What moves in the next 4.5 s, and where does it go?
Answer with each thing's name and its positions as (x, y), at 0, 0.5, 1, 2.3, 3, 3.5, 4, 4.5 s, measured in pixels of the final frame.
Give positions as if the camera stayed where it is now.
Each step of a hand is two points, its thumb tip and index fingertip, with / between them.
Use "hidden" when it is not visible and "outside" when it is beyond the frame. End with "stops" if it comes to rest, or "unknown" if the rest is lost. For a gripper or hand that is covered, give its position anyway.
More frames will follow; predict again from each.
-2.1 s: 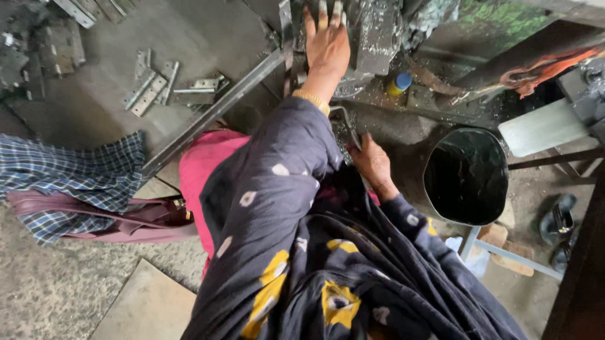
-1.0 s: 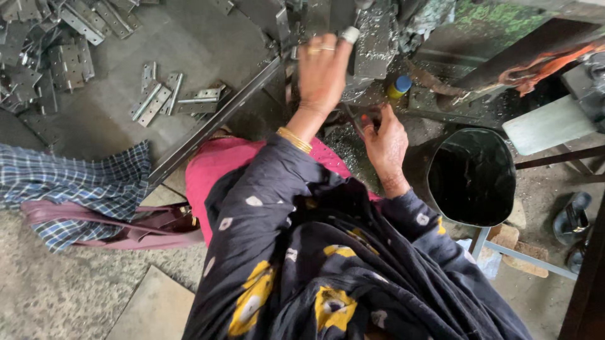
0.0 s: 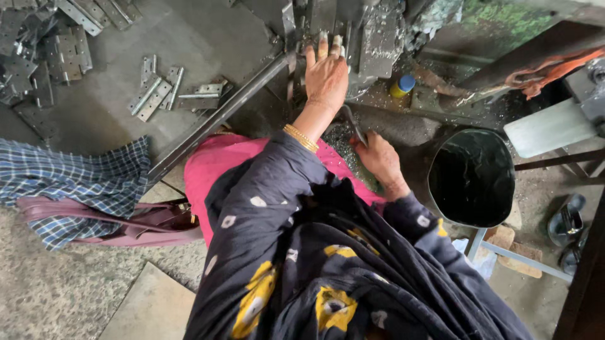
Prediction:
bent metal crank handle: (351, 120) (350, 120) (347, 126) (334, 116) (345, 114) (355, 116) (354, 116) (346, 123)
steel hinge: (201, 95) (201, 95) (201, 95) (189, 82) (262, 53) hidden hidden hidden
left hand: (339, 64)/(337, 53) (344, 54)/(341, 36) (338, 46)/(337, 22) (189, 97)/(198, 76) (263, 58)/(256, 49) (348, 73)/(337, 51) (346, 57)/(337, 35) (340, 46)/(337, 28)
right hand: (355, 146)/(359, 145) (354, 142)/(362, 146) (353, 145)/(364, 147) (352, 151)/(363, 139) (356, 151)/(365, 140) (365, 133)/(370, 133) (354, 141)/(366, 141) (353, 144)/(362, 146)

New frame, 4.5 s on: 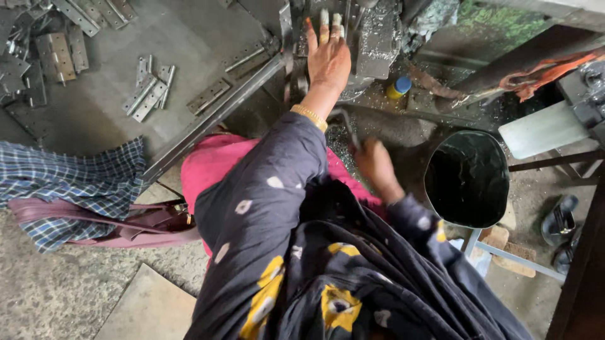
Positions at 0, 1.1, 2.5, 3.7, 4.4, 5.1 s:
bent metal crank handle: (347, 123) (353, 123) (349, 122) (351, 116) (354, 108) (349, 123)
steel hinge: (246, 59) (246, 59) (246, 59) (251, 52) (345, 22) hidden
left hand: (342, 45)/(339, 27) (350, 60)/(351, 40) (338, 55)/(339, 33) (249, 61)/(236, 35) (340, 38)/(344, 15) (348, 60)/(342, 40)
right hand: (353, 144)/(363, 147) (368, 120)/(380, 109) (352, 143)/(363, 146) (368, 123)/(386, 105) (360, 127)/(377, 115) (356, 150)/(366, 150)

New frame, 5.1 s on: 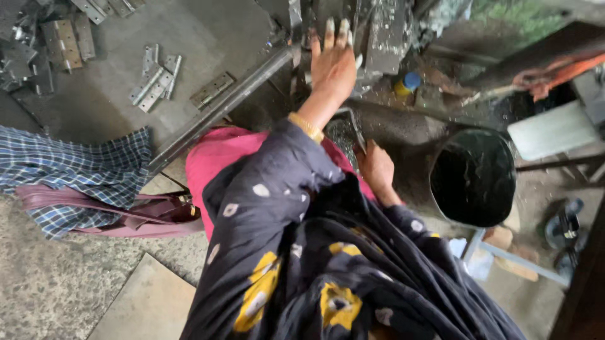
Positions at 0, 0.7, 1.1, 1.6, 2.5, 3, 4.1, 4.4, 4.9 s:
left hand: (355, 57)/(349, 37) (349, 54)/(350, 43) (348, 41)/(347, 26) (348, 32)/(348, 13) (359, 50)/(355, 34) (373, 61)/(348, 61) (349, 65)/(340, 48) (348, 47)/(349, 28) (343, 35)/(341, 16)
right hand: (360, 148)/(370, 148) (357, 139)/(369, 138) (359, 141)/(368, 146) (357, 147)/(369, 146) (372, 129)/(376, 123) (371, 125)/(376, 123) (357, 139)/(369, 143) stops

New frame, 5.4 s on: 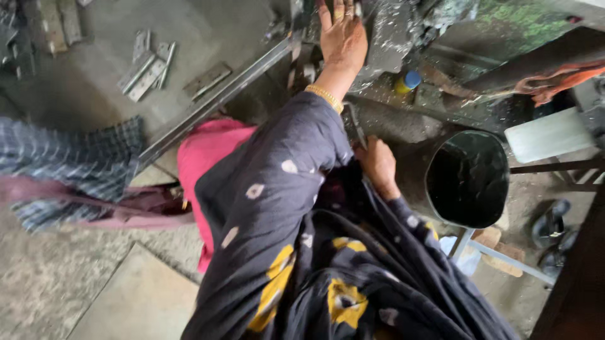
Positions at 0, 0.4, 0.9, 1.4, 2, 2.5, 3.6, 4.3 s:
bent metal crank handle: (354, 115) (349, 103) (351, 103) (364, 116) (365, 111) (371, 109) (364, 119) (369, 116)
steel hinge: (208, 81) (208, 81) (219, 56) (278, 42) (368, 22) hidden hidden hidden
left hand: (357, 18)/outside (274, 44)/(274, 29) (215, 53)/(218, 48) (372, 42)/(366, 22) (362, 44)/(360, 24) (367, 70)/(356, 52) (364, 38)/(363, 21) (367, 35)/(366, 21)
right hand: (361, 141)/(371, 141) (358, 136)/(371, 133) (359, 136)/(372, 138) (363, 134)/(376, 134) (364, 137)/(377, 138) (366, 128)/(384, 127) (367, 140)/(380, 142) (366, 145)/(375, 147)

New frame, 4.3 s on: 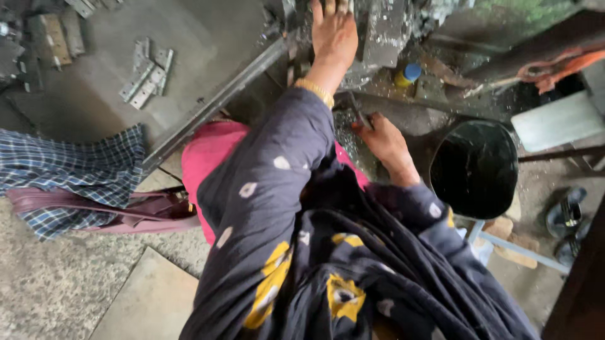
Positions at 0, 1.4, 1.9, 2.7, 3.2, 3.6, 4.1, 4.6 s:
left hand: (346, 28)/(345, 14) (351, 42)/(350, 30) (346, 48)/(342, 42) (350, 51)/(343, 45) (343, 40)/(342, 33) (345, 32)/(342, 26) (348, 19)/(348, 6) (346, 30)/(344, 12)
right hand: (355, 137)/(365, 139) (374, 108)/(380, 93) (366, 123)/(379, 109) (361, 125)/(375, 121) (358, 130)/(371, 126) (358, 129)/(371, 125) (356, 135)/(369, 130) (360, 133)/(373, 132)

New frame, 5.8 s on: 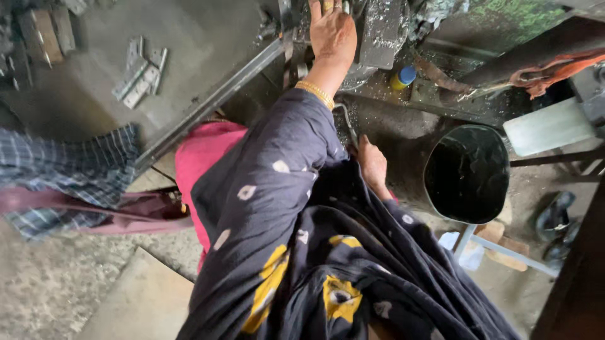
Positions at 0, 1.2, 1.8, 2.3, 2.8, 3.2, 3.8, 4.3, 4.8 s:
bent metal crank handle: (346, 117) (359, 99) (362, 103) (358, 107) (356, 109) (351, 112) (360, 106) stops
small bunch of steel hinges: (141, 75) (183, 37) (355, 48) hidden hidden hidden hidden hidden hidden
left hand: (347, 13)/outside (203, 38)/(191, 23) (350, 73)/(365, 50) (352, 39)/(344, 15) (356, 49)/(345, 26) (352, 52)/(345, 26) (349, 29)/(350, 10) (348, 29)/(346, 9) (350, 11)/(349, 3)
right hand: (354, 144)/(366, 140) (363, 123)/(377, 115) (359, 130)/(377, 111) (357, 131)/(372, 129) (360, 129)/(368, 131) (357, 133)/(368, 138) (359, 133)/(359, 133) (356, 137)/(365, 144) (357, 141)/(364, 141)

